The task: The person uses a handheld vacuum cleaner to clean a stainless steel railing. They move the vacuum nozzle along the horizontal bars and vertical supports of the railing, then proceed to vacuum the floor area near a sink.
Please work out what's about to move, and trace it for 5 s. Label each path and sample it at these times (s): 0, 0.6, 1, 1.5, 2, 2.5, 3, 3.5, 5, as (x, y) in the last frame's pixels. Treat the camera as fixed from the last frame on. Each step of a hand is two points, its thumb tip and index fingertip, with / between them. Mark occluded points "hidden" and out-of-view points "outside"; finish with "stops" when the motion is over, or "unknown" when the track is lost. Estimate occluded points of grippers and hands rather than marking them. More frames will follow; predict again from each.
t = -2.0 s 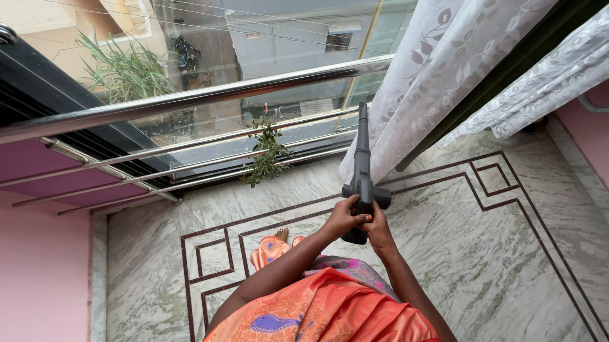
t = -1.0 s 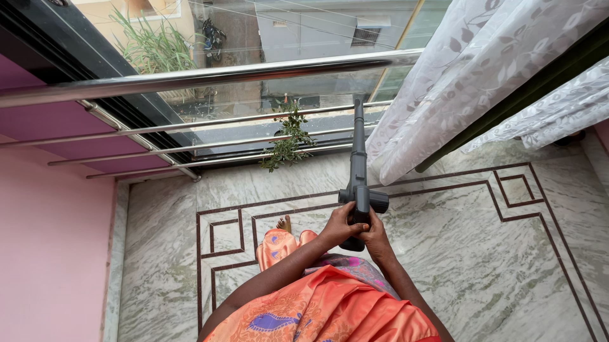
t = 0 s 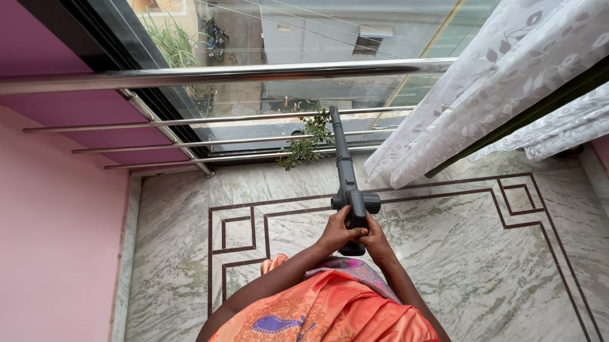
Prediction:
black handheld vacuum cleaner: (348, 185) (338, 183) (334, 177) (338, 169) (307, 154) (272, 142) (256, 132) (233, 125) (250, 149)
left hand: (366, 232)/(357, 213) (356, 230)/(348, 211) (352, 221)/(345, 204) (351, 212)/(346, 194) (329, 191)/(321, 176) (298, 170)/(288, 159) (282, 157)/(272, 149) (257, 144)/(249, 138) (275, 185)/(266, 171)
right hand: (353, 237)/(353, 210) (345, 238)/(344, 207) (341, 229)/(341, 199) (342, 220)/(341, 191) (321, 201)/(317, 173) (293, 184)/(286, 158) (277, 174)/(268, 148) (255, 161)/(244, 137) (274, 198)/(266, 172)

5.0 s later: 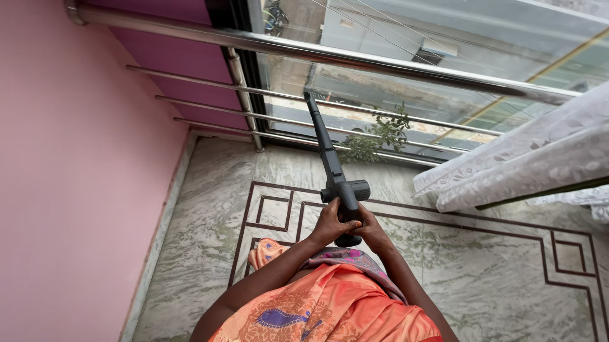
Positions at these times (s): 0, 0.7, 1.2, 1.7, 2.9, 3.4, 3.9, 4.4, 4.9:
black handheld vacuum cleaner: (336, 177) (365, 195) (365, 195) (366, 197) (363, 181) (366, 188) (350, 184) (324, 178) (307, 164)
left hand: (360, 224)/(349, 203) (372, 251)/(369, 226) (372, 255)/(367, 232) (375, 249)/(371, 225) (376, 225)/(371, 203) (375, 226)/(370, 209) (357, 218)/(354, 203) (334, 213)/(330, 199) (323, 197)/(317, 184)
right hand: (351, 232)/(345, 202) (358, 252)/(363, 228) (358, 255)/(362, 231) (362, 252)/(366, 224) (363, 230)/(365, 205) (364, 232)/(366, 208) (347, 224)/(347, 202) (325, 220)/(324, 199) (315, 204)/(311, 182)

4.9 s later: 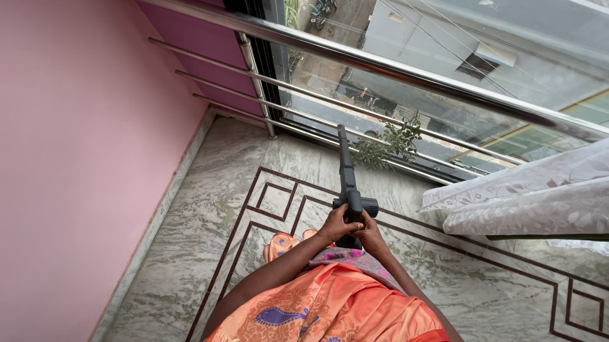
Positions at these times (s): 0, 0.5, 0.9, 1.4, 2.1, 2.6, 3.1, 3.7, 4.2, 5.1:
black handheld vacuum cleaner: (348, 190) (345, 177) (333, 155) (303, 130) (284, 99) (281, 88) (273, 76) (273, 72) (271, 68) (269, 61)
left hand: (361, 227)/(355, 211) (362, 207)/(354, 194) (351, 184)/(342, 172) (319, 155)/(312, 145) (300, 121)/(294, 115) (297, 111)/(290, 103) (293, 97)/(285, 87) (296, 90)/(287, 82) (298, 84)/(288, 79) (300, 74)/(290, 72)
right hand: (351, 232)/(350, 208) (351, 213)/(348, 194) (343, 192)/(338, 172) (313, 166)/(308, 147) (297, 134)/(291, 116) (295, 128)/(290, 106) (294, 117)/(289, 96) (297, 109)/(288, 90) (292, 94)/(283, 82) (295, 82)/(281, 73)

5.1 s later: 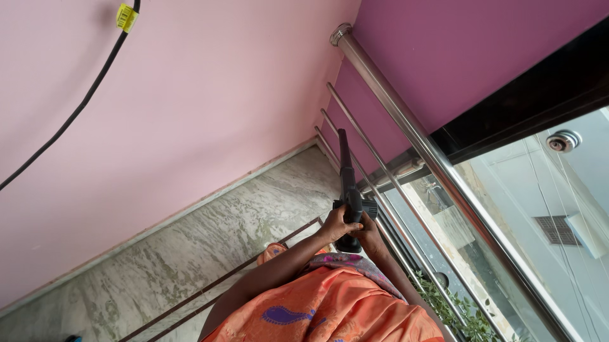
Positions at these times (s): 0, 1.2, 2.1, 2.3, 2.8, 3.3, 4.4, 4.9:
black handheld vacuum cleaner: (349, 191) (352, 188) (357, 170) (361, 153) (371, 112) (363, 95) (355, 105) (351, 107)
left hand: (363, 227)/(357, 210) (377, 226)/(366, 210) (376, 213)/(368, 194) (381, 197)/(372, 177) (385, 152)/(378, 138) (373, 132)/(368, 117) (361, 149)/(357, 132) (360, 153)/(355, 136)
right hand: (351, 233)/(349, 211) (364, 232)/(361, 211) (364, 219)/(362, 191) (370, 205)/(366, 177) (370, 161)/(373, 133) (358, 140)/(364, 116) (348, 158)/(356, 134) (346, 160)/(352, 136)

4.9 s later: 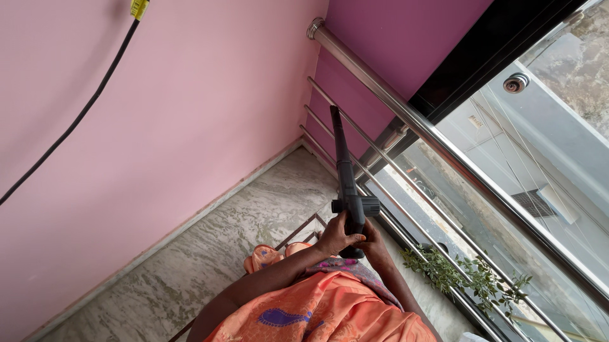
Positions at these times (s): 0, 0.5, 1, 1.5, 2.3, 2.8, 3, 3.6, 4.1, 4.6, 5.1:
black handheld vacuum cleaner: (347, 185) (349, 190) (347, 186) (350, 193) (350, 199) (358, 200) (357, 203) (362, 204) (367, 213) (364, 223) (365, 228)
left hand: (366, 238)/(356, 216) (368, 239)/(359, 220) (366, 236)/(356, 215) (369, 244)/(358, 222) (365, 250)/(358, 227) (369, 253)/(361, 229) (369, 255)/(361, 233) (370, 257)/(362, 235) (369, 268)/(362, 245) (362, 275)/(359, 254) (361, 282)/(359, 256)
right hand: (352, 244)/(353, 214) (354, 245)/(357, 215) (353, 243)/(354, 213) (355, 250)/(356, 220) (351, 255)/(354, 229) (355, 258)/(358, 230) (353, 259)/(358, 231) (353, 259)/(361, 231) (351, 267)/(363, 241) (344, 273)/(358, 248) (342, 280)/(359, 252)

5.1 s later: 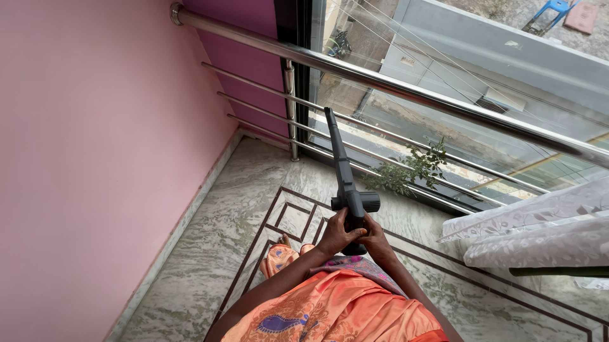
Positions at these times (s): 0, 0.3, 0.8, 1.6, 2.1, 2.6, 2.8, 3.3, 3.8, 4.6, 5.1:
black handheld vacuum cleaner: (345, 184) (366, 194) (405, 213) (388, 204) (377, 200) (362, 190) (366, 187) (369, 192) (359, 191) (355, 203) (355, 213)
left hand: (367, 231)/(355, 211) (381, 244)/(372, 222) (400, 255)/(400, 236) (392, 254)/(389, 231) (375, 247)/(374, 223) (364, 241)/(362, 213) (362, 240)/(364, 212) (355, 236)/(363, 213) (341, 235)/(350, 214) (324, 235)/(340, 218) (323, 245)/(340, 228)
right hand: (354, 239)/(354, 208) (365, 248)/(370, 218) (384, 258)/(399, 229) (377, 256)/(388, 226) (360, 248)/(372, 221) (348, 243)/(362, 215) (346, 238)/(360, 215) (341, 232)/(357, 216) (328, 233)/(344, 216) (311, 229)/(333, 216) (311, 238)/(339, 226)

